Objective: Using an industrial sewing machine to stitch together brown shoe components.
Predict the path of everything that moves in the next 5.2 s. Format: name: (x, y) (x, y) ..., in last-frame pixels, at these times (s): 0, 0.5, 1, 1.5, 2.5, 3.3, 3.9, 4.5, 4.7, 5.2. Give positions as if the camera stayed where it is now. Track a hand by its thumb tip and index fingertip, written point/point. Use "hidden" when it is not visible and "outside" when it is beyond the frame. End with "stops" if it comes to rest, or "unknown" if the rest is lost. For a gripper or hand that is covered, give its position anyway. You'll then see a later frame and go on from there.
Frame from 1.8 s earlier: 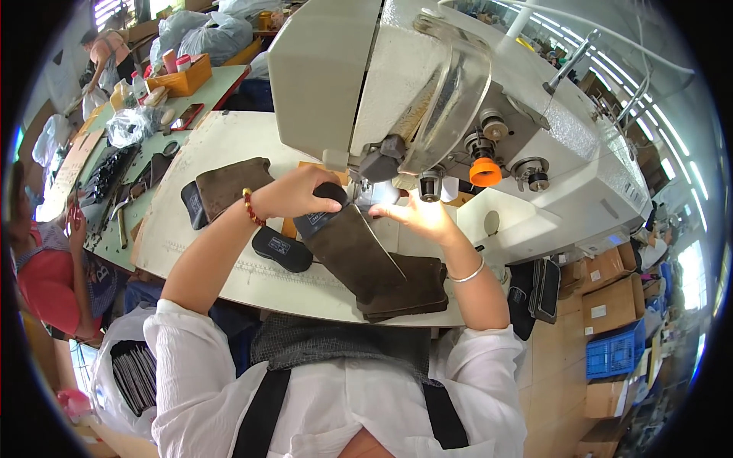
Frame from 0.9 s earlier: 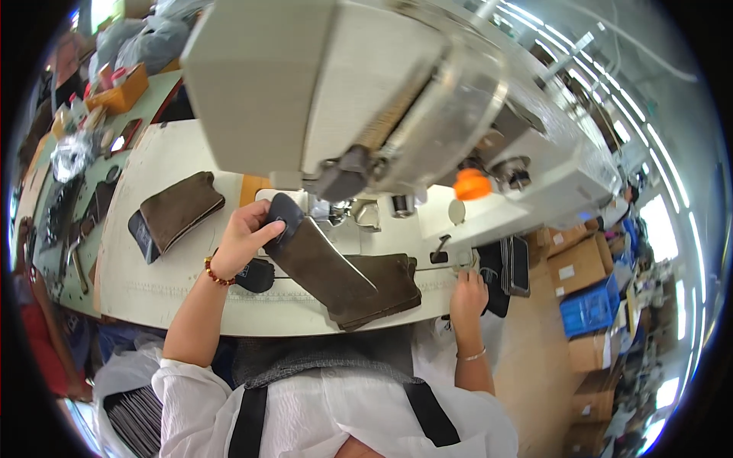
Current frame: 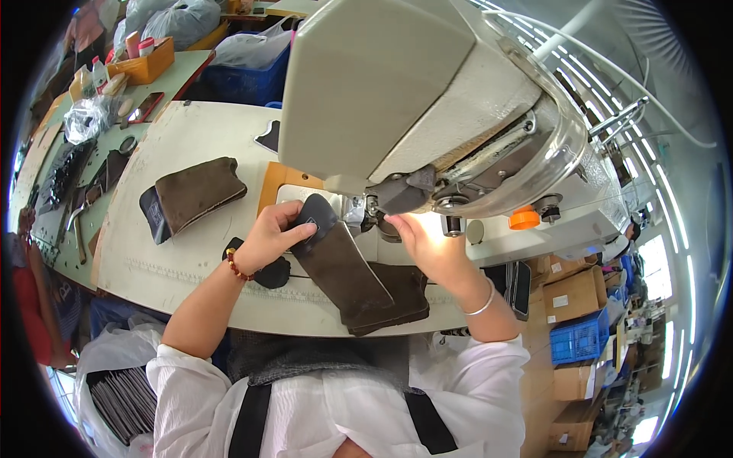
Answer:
brown shoe tongue with black label patch: (340, 261) (343, 258) (341, 265) (323, 248) stops
small metal scissors: (392, 231) (396, 226) (375, 231) (432, 253) (506, 241) (546, 244) (480, 354) (559, 231) (586, 240) (524, 265)
empty metal bobbin: hidden hidden hidden hidden hidden (554, 225) (546, 210) stops
left hand: (314, 227)/(315, 223) (310, 217)/(310, 214) (314, 218)/(319, 213) (400, 274)/(424, 256) (426, 281)/(458, 262) (521, 231)/(548, 209) (462, 308)/(478, 300) (469, 243)/(476, 222) (477, 241)/(480, 220) (486, 247)/(488, 223)
right hand: (390, 220)/(402, 217) (384, 219)/(380, 202) (382, 211)/(375, 202) (411, 258)/(403, 258) (513, 211)/(542, 187) (516, 225)/(543, 216) (473, 320)/(481, 308) (565, 238)/(562, 228) (575, 226)/(570, 222) (544, 249)/(537, 240)

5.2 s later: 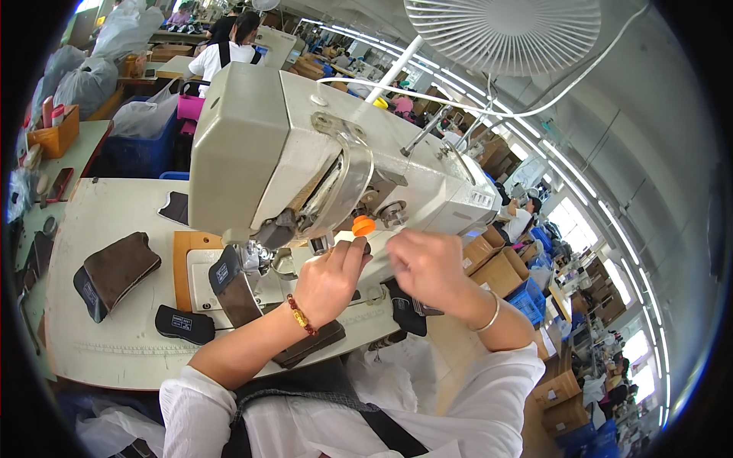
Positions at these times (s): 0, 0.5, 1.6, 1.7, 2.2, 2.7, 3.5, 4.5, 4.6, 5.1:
small metal scissors: (399, 263) (410, 266) (438, 228) (437, 226) (500, 178) (485, 156) (412, 259) (346, 312) (345, 311) (352, 311)
left hand: (365, 260)/(360, 240) (362, 263)/(362, 243) (369, 271)/(369, 254) (372, 272)/(370, 256) (367, 274)/(370, 258) (372, 274)/(374, 256) (402, 264)/(400, 254) (316, 297)/(311, 287) (320, 293)/(317, 288) (305, 316)/(305, 312)
right hand: (413, 246)/(402, 241) (411, 251)/(404, 250) (408, 222)/(405, 222) (409, 220)/(407, 219) (473, 161)/(474, 152) (478, 151)/(487, 149) (417, 233)/(422, 219) (322, 302)/(331, 302) (322, 298)/(331, 300) (331, 302)/(341, 308)

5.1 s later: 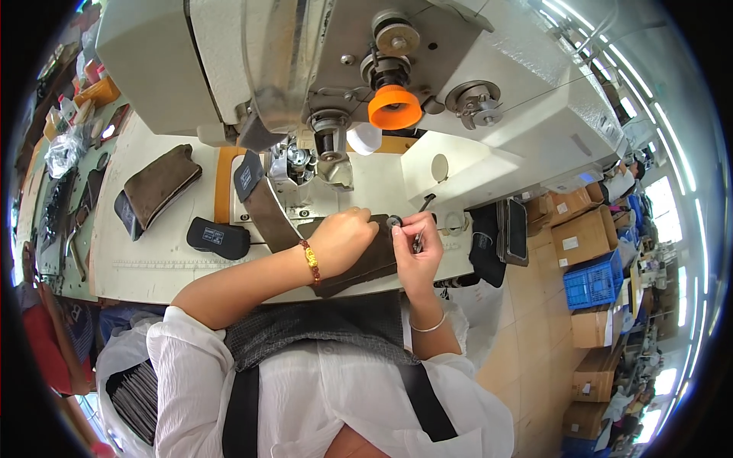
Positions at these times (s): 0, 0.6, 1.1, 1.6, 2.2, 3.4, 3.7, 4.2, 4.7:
small metal scissors: (417, 243) (413, 232) (395, 223) (383, 211) (414, 227) (339, 192) (349, 194) (323, 198) (299, 201)
metal bobbin case: (369, 230) (380, 215) (346, 205) (336, 228) (358, 228) hidden hidden hidden hidden
left hand: (361, 238)/(363, 233) (375, 218)/(379, 203) (340, 207)/(354, 193) (333, 228)/(338, 218) (354, 237)/(365, 223) (257, 231)/(263, 217) (262, 215)/(266, 204) (275, 189)/(260, 177) (273, 181)/(269, 178)
right hand: (393, 226)/(403, 236) (381, 225)/(393, 231) (360, 216)/(371, 219) (346, 206)/(358, 208) (370, 216)/(374, 204) (334, 166)/(318, 162) (325, 191)/(304, 183) (359, 170)/(355, 163) (300, 179)/(288, 162)

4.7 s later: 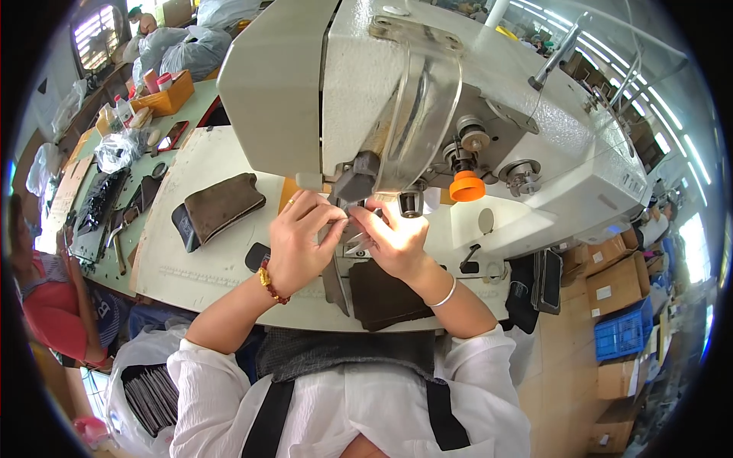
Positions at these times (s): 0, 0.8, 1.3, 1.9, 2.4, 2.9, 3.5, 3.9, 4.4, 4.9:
brown shoe tongue with black label patch: (334, 273) (330, 252) (347, 272) (374, 248) (374, 256) (379, 249) (372, 257) (371, 260) (362, 269) (358, 268)
small metal scissors: (360, 242) (374, 244) (383, 245) (432, 271) (458, 284) (470, 272) stops
left hand: (340, 221)/(338, 219) (331, 208)/(333, 177) (313, 214)/(319, 196) (336, 231)/(353, 218) (336, 239)/(351, 228) (337, 239)/(352, 223) (336, 237)/(349, 227) (336, 236)/(348, 228) (337, 242)/(346, 232) (332, 240)/(339, 234)
right hand: (362, 222)/(355, 206) (394, 183)/(396, 194) (362, 251)/(364, 242) (394, 222)/(411, 213) (454, 288)/(461, 280) (514, 263)/(520, 239) (591, 99)/(604, 115) (548, 277)/(561, 254) (354, 298)/(365, 231) (359, 292)/(357, 227)

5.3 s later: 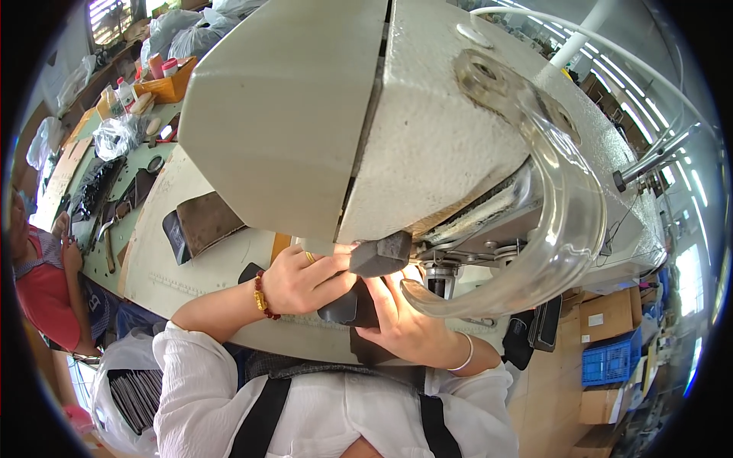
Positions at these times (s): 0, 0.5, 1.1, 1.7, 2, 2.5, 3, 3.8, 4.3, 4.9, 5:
brown shoe tongue with black label patch: (361, 306) (355, 302) (354, 301) (358, 292) (357, 291) (364, 294) (368, 294) (350, 293) (341, 288) (351, 292) (351, 292)
left hand: (338, 279)/(345, 271) (325, 278)/(344, 265) (327, 281)/(339, 269) (331, 281)/(341, 272) (332, 282)/(345, 271) (334, 284)/(345, 275) (331, 283)/(339, 282) (328, 271)/(338, 264) (322, 266)/(334, 263) (334, 280)/(341, 278) (337, 281)/(343, 279)
right hand: (366, 329)/(365, 270) (377, 305)/(367, 278) (388, 315)/(377, 292) (373, 316)/(366, 311) (371, 316)/(373, 323) (365, 316)/(359, 321) (369, 319)/(358, 321) (373, 311)/(354, 298) (368, 295)/(355, 285) (375, 298)/(364, 286) (376, 296)/(365, 286)

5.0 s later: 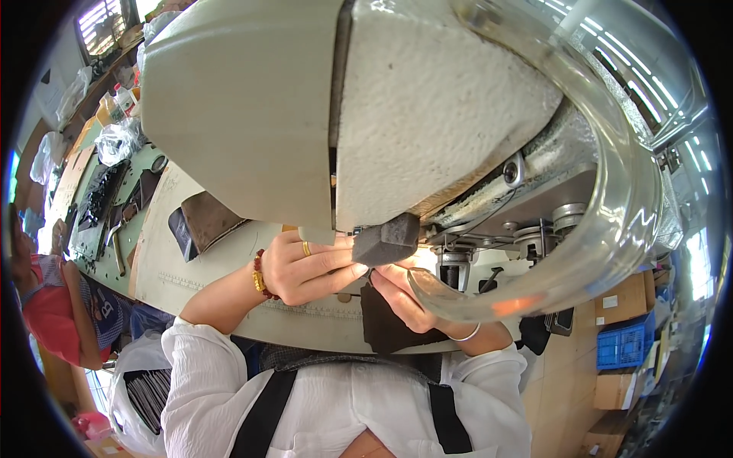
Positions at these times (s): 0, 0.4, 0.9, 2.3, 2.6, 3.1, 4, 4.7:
brown shoe tongue with black label patch: (361, 281) (362, 280) hidden hidden hidden hidden (300, 241) (291, 271)
small metal scissors: hidden hidden hidden hidden hidden (501, 307) (480, 297) (483, 294)
left hand: (346, 269)/(352, 267) (347, 272)/(354, 269) (345, 268)/(354, 268) (319, 238)/(319, 241) (332, 233)/(334, 228) (323, 140)/(325, 136) (273, 276)/(280, 264) (274, 301)/(276, 304)
right hand: (388, 284)/(375, 273) (388, 278)/(375, 268) (391, 275)/(377, 270) (423, 228)/(381, 237) (430, 218)/(396, 224) (416, 250)/(399, 236) (485, 307)/(482, 289) (494, 302)/(494, 291)

